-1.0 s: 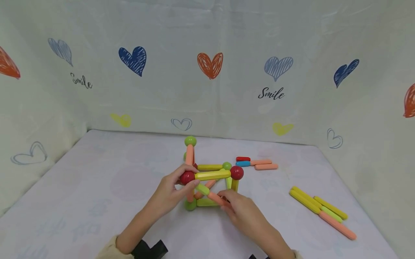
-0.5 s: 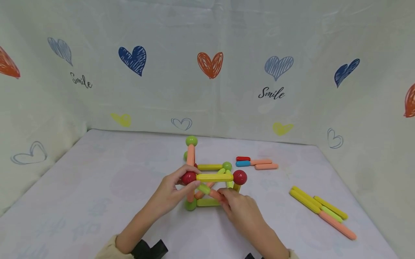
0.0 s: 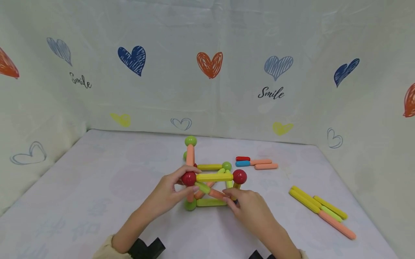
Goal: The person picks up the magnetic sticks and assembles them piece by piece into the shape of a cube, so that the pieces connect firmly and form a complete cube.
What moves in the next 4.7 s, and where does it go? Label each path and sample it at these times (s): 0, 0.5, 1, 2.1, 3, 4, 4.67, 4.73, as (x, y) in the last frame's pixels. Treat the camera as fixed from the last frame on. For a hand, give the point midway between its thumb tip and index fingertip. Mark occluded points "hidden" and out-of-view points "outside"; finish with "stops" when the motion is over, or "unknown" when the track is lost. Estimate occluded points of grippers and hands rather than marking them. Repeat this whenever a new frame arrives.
magnetic stick-and-ball cube frame: (210, 180) (210, 179) (211, 180) (211, 181) (216, 172) stops
joined lime and salmon magnetic sticks: (213, 193) (214, 192) (213, 193) (199, 191) hidden hidden hidden hidden
left hand: (198, 182) (196, 182) (195, 182) (184, 157) (196, 138) (194, 169) (197, 174) (197, 173)
right hand: (224, 201) (230, 201) (229, 204) (212, 223) (234, 205) (272, 195) (307, 206) (308, 207)

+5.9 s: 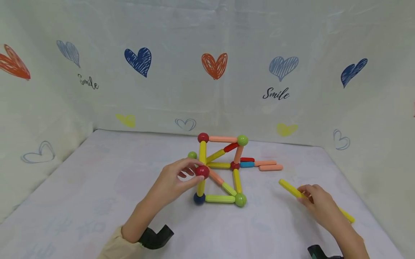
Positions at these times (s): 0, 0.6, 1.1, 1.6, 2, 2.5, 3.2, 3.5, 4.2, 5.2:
long yellow magnetic stick: (294, 191) (232, 172) (227, 172) stops
green magnetic ball: (193, 155) (193, 155) (193, 155) (193, 155) (193, 155) (193, 156) (188, 160) (184, 170) (214, 210) (222, 213)
left hand: (200, 173) (201, 175) (201, 175) (185, 157) (187, 155) (190, 157) (185, 162) (180, 172) (211, 212) (213, 181)
right hand: (298, 198) (237, 177) (231, 177) stops

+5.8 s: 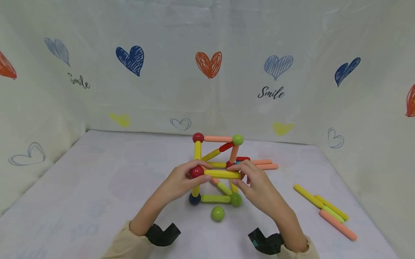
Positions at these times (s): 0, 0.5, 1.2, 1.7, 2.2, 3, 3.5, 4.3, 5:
green magnetic ball: (217, 214) (217, 214) (217, 213) (233, 196) (252, 178) (247, 176) (248, 176) (247, 176) hidden
right hand: (228, 179) (230, 188) (212, 218) (230, 200) (250, 180) (247, 178) (282, 178) (307, 196) (308, 196)

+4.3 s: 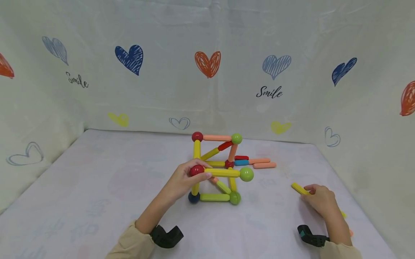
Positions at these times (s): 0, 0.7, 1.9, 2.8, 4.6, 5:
long yellow magnetic stick: (305, 193) (307, 192) (249, 190) (240, 188) stops
right hand: (304, 194) (305, 194) (246, 191) (237, 190) unknown

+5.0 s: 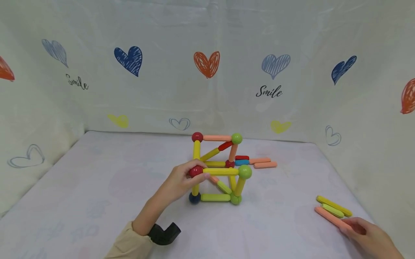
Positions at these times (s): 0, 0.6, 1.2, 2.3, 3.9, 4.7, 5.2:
long salmon magnetic stick: hidden (277, 205) (229, 201) (211, 192) stops

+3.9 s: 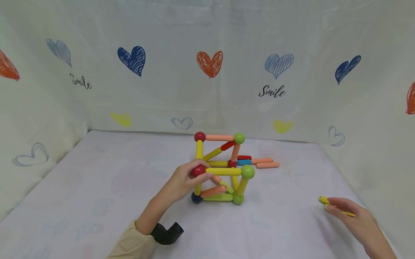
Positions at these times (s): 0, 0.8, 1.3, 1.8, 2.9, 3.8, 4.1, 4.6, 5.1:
short lime magnetic stick: (331, 209) (335, 211) (335, 210) (321, 210) (239, 186) (241, 193) (238, 191) (235, 184) (233, 181)
right hand: (329, 206) (337, 215) (335, 214) (318, 210) (240, 187) (234, 191) (231, 191) (229, 188) (229, 188)

